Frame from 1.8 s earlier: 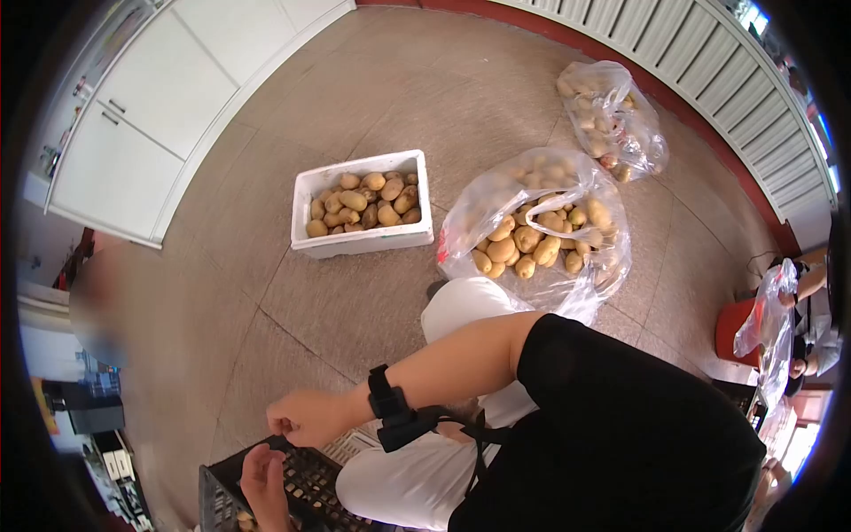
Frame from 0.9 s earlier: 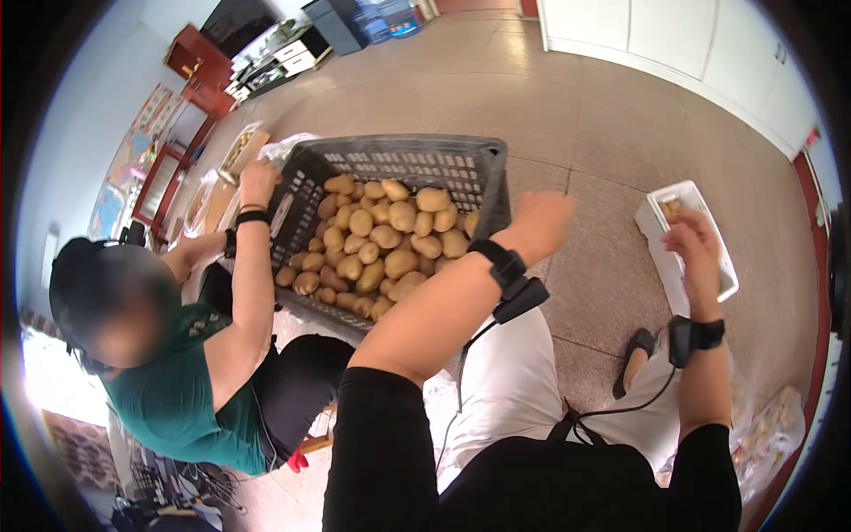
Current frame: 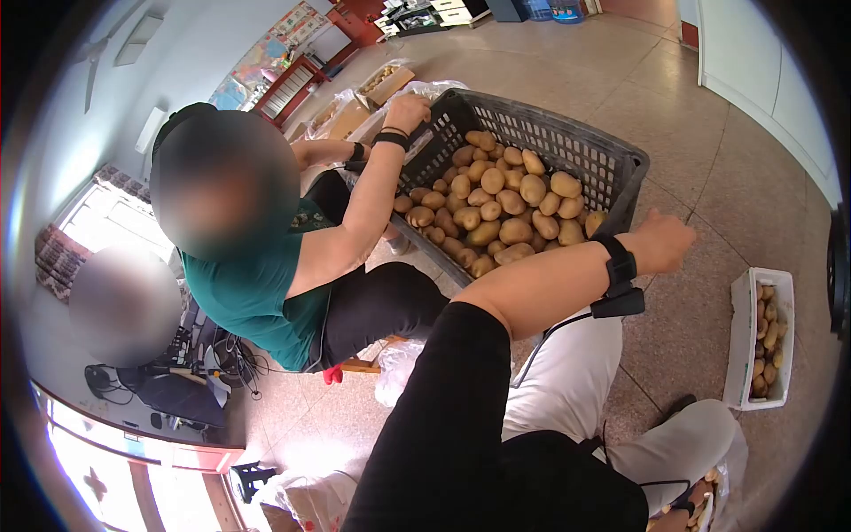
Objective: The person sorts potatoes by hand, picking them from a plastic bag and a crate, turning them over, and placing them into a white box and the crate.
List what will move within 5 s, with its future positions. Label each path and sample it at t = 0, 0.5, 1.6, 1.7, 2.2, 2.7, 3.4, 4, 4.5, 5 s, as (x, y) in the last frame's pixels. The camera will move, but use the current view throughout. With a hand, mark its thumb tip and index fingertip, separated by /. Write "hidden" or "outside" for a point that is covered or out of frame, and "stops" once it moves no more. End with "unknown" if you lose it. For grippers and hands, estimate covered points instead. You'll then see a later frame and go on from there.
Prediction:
oval tan potato: hidden hidden hidden hidden hidden hidden (682, 461) (665, 476) hidden hidden
left hand: (670, 252)/(676, 248) (674, 259)/(674, 249) (659, 204)/(658, 200) (651, 189)/(649, 180) (648, 203)/(644, 190) (645, 242)/(653, 239) (682, 288)/(687, 278) (673, 270)/(677, 253) (677, 269)/(680, 247) (681, 276)/(682, 255)
right hand: (721, 449)/(720, 449) (716, 380)/(715, 380) (651, 234)/(651, 236) (637, 212)/(639, 214) (662, 298)/(663, 300) (658, 525)/(658, 528) (711, 466)/(716, 472) (705, 475)/(697, 468) (698, 423)/(699, 426) (722, 355)/(719, 351)

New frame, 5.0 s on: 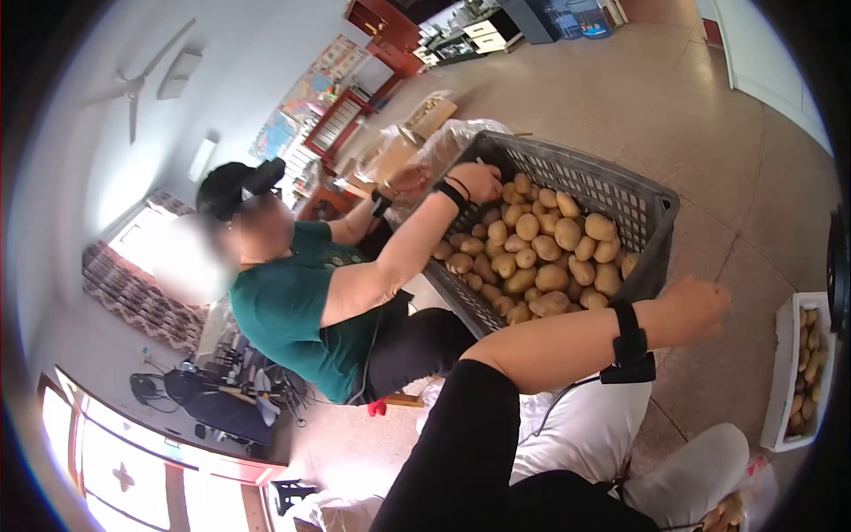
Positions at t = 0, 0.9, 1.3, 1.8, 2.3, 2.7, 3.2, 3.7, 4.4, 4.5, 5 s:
oval yellow potato: hidden (728, 262) (605, 190) (512, 204) (527, 199) (527, 199) (527, 199) (527, 199) (527, 199) (527, 199) hidden
oval tan potato: hidden (709, 342) (727, 332) (716, 321) (713, 316) (705, 331) (607, 213) (494, 211) hidden hidden hidden
left hand: (710, 328)/(712, 304) (737, 293)/(732, 249) (598, 150)/(615, 164) (524, 200)/(520, 203) (512, 184)/(512, 180) (691, 358)/(726, 299) (620, 186)/(629, 194) (500, 209)/(506, 203) (494, 183)/(501, 190) (498, 182)/(504, 189) (511, 123)/(520, 121)
right hand: (756, 400)/(755, 394) (723, 306)/(725, 281) (750, 313)/(727, 312) (728, 313)/(713, 306) (723, 314)/(715, 299) (722, 321)/(703, 303) (748, 311)/(708, 308) (736, 313)/(708, 313) (816, 353)/(791, 333) unknown

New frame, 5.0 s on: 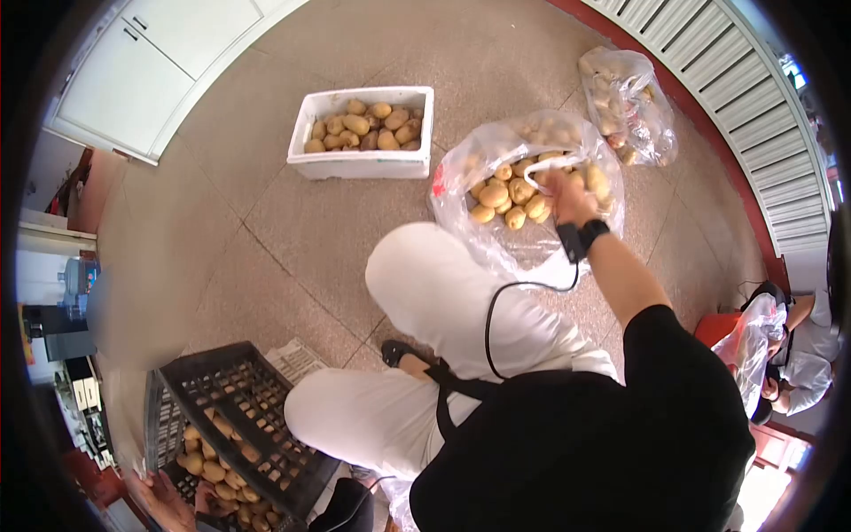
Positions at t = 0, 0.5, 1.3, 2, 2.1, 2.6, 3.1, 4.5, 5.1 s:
long yellow potato: (537, 205) (537, 205) (537, 206) hidden hidden hidden (485, 117) (167, 297) (131, 405)
large round potato: (493, 194) (493, 194) (493, 194) (493, 194) (493, 194) (493, 189) (453, 137) (190, 336) (122, 398)
left hand: (128, 475)/(129, 460) (224, 333)/(215, 316) (207, 336)/(191, 327) (199, 339)/(185, 326) (199, 340)/(184, 326) (200, 338)/(187, 324) (203, 335)/(190, 319) (168, 363)/(168, 328) (105, 418)/(107, 378)
right hand: (553, 165)/(543, 178) (521, 234)/(524, 233) (535, 207)/(543, 204) (504, 213)/(507, 207) (500, 222)/(497, 206) (496, 220)/(490, 208) (494, 119)/(464, 117) (190, 302)/(180, 297) (202, 330)/(167, 307)

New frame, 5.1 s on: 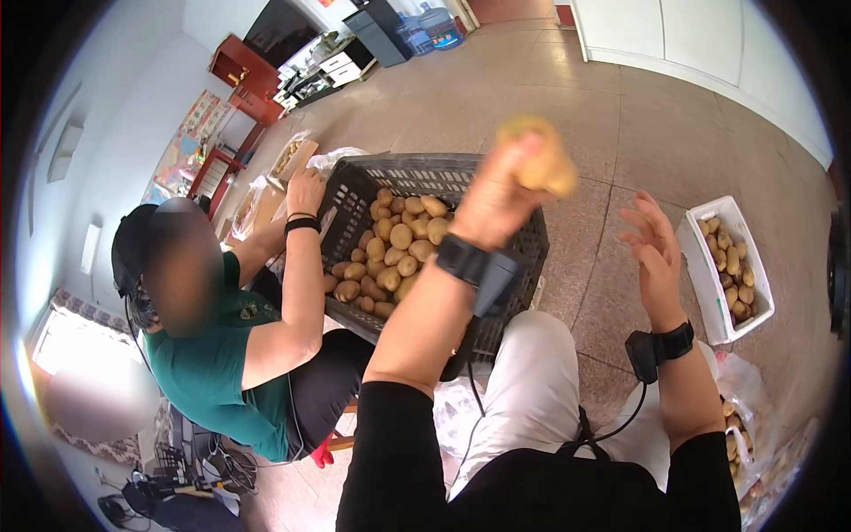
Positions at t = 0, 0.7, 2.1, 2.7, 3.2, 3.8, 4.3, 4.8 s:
long yellow potato: (558, 176) (367, 223) hidden hidden hidden hidden hidden hidden
large round potato: (529, 149) (386, 227) hidden hidden hidden hidden hidden hidden
plump yellow potato: (699, 436) (699, 436) (699, 436) (699, 436) (699, 436) (689, 436) (686, 459) (663, 467)
oblong tan potato: hidden hidden (702, 453) (702, 453) (702, 453) (702, 453) (704, 452) (701, 410)
left hand: (534, 137)/(536, 124) (348, 214)/(361, 213) (596, 196)/(598, 204) (585, 211)/(580, 197) (585, 207)/(582, 186) (617, 217)/(609, 197) (609, 213)/(602, 191) (586, 212)/(578, 196)
right hand: (641, 246)/(640, 198) (644, 253)/(640, 218) (665, 242)/(674, 222) (806, 324)/(804, 317) (693, 439)/(698, 444) (694, 424)/(698, 433) (700, 450)/(697, 470) (678, 457)/(676, 457)

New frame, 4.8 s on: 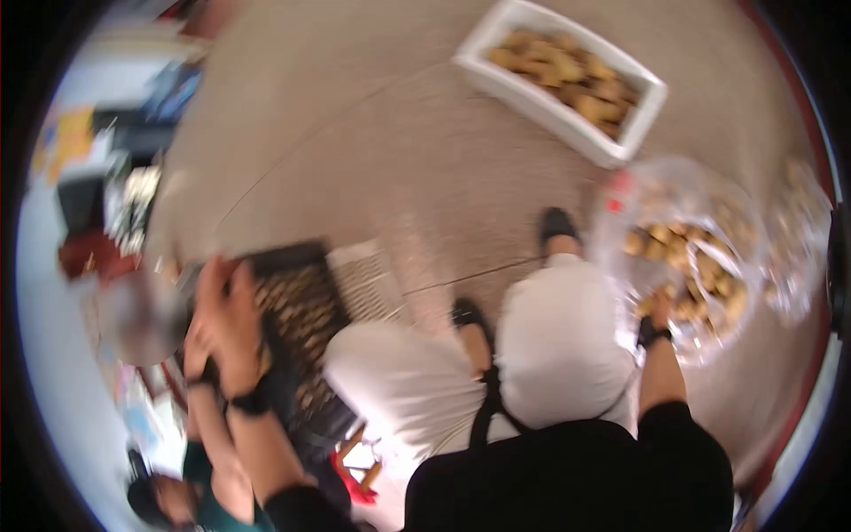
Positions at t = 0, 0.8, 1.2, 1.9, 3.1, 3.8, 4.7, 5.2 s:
plump yellow potato: (646, 307) (257, 381) (245, 389) (193, 310) (173, 337) hidden hidden hidden
oblong tan potato: (624, 282) (220, 278) (226, 270) (250, 327) (195, 330) hidden hidden hidden
left hand: (242, 269)/(227, 258) (234, 289)/(202, 239) (227, 285)/(224, 264) (242, 319)/(233, 274) (166, 341)/(175, 324) (205, 365)/(208, 352) (149, 319)/(159, 274) (275, 288)/(261, 251)
right hand: (655, 289)/(653, 289) (226, 317)/(237, 291) (235, 319)/(236, 290) (227, 251)/(223, 248) (227, 254)/(238, 289) (229, 248)/(242, 285) (233, 232)/(255, 267) (693, 185)/(672, 183)

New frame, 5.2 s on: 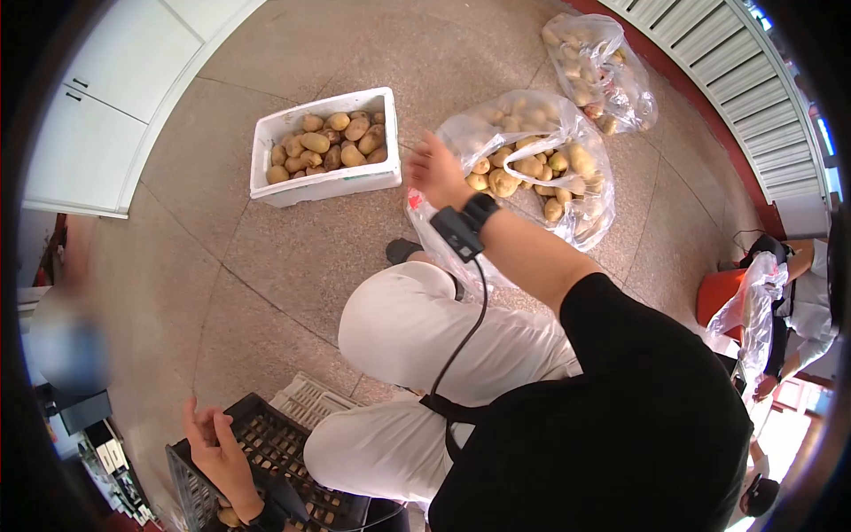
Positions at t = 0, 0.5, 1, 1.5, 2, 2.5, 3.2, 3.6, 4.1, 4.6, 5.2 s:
flat oval yellow potato: (463, 211) (463, 211) (463, 211) (464, 215) (419, 93) (177, 353) (183, 428) (180, 441) (209, 459) (219, 466) (227, 529)
small round potato: (484, 199) (484, 199) (474, 196) (449, 173) (396, 126) (193, 402) (157, 428) (162, 411) (160, 422) (173, 462) outside
left hand: (214, 416)/(192, 396) (212, 415)/(191, 396) (209, 410)/(189, 393) (209, 408)/(190, 393) (211, 410)/(188, 393) (205, 419)/(179, 405) (162, 442)/(180, 410) (161, 450)/(167, 420) (167, 443)/(195, 442) (164, 456)/(184, 427) outside/(208, 526)
right hand: (425, 134)/(413, 149) (484, 219)/(493, 205) (458, 221)/(468, 201) (460, 221)/(469, 210) (434, 78)/(400, 101) (160, 342)/(173, 352) (200, 436)/(154, 415) (168, 396)/(149, 367) (193, 420)/(143, 381) (207, 457)/(158, 417) (178, 425)/(157, 398)

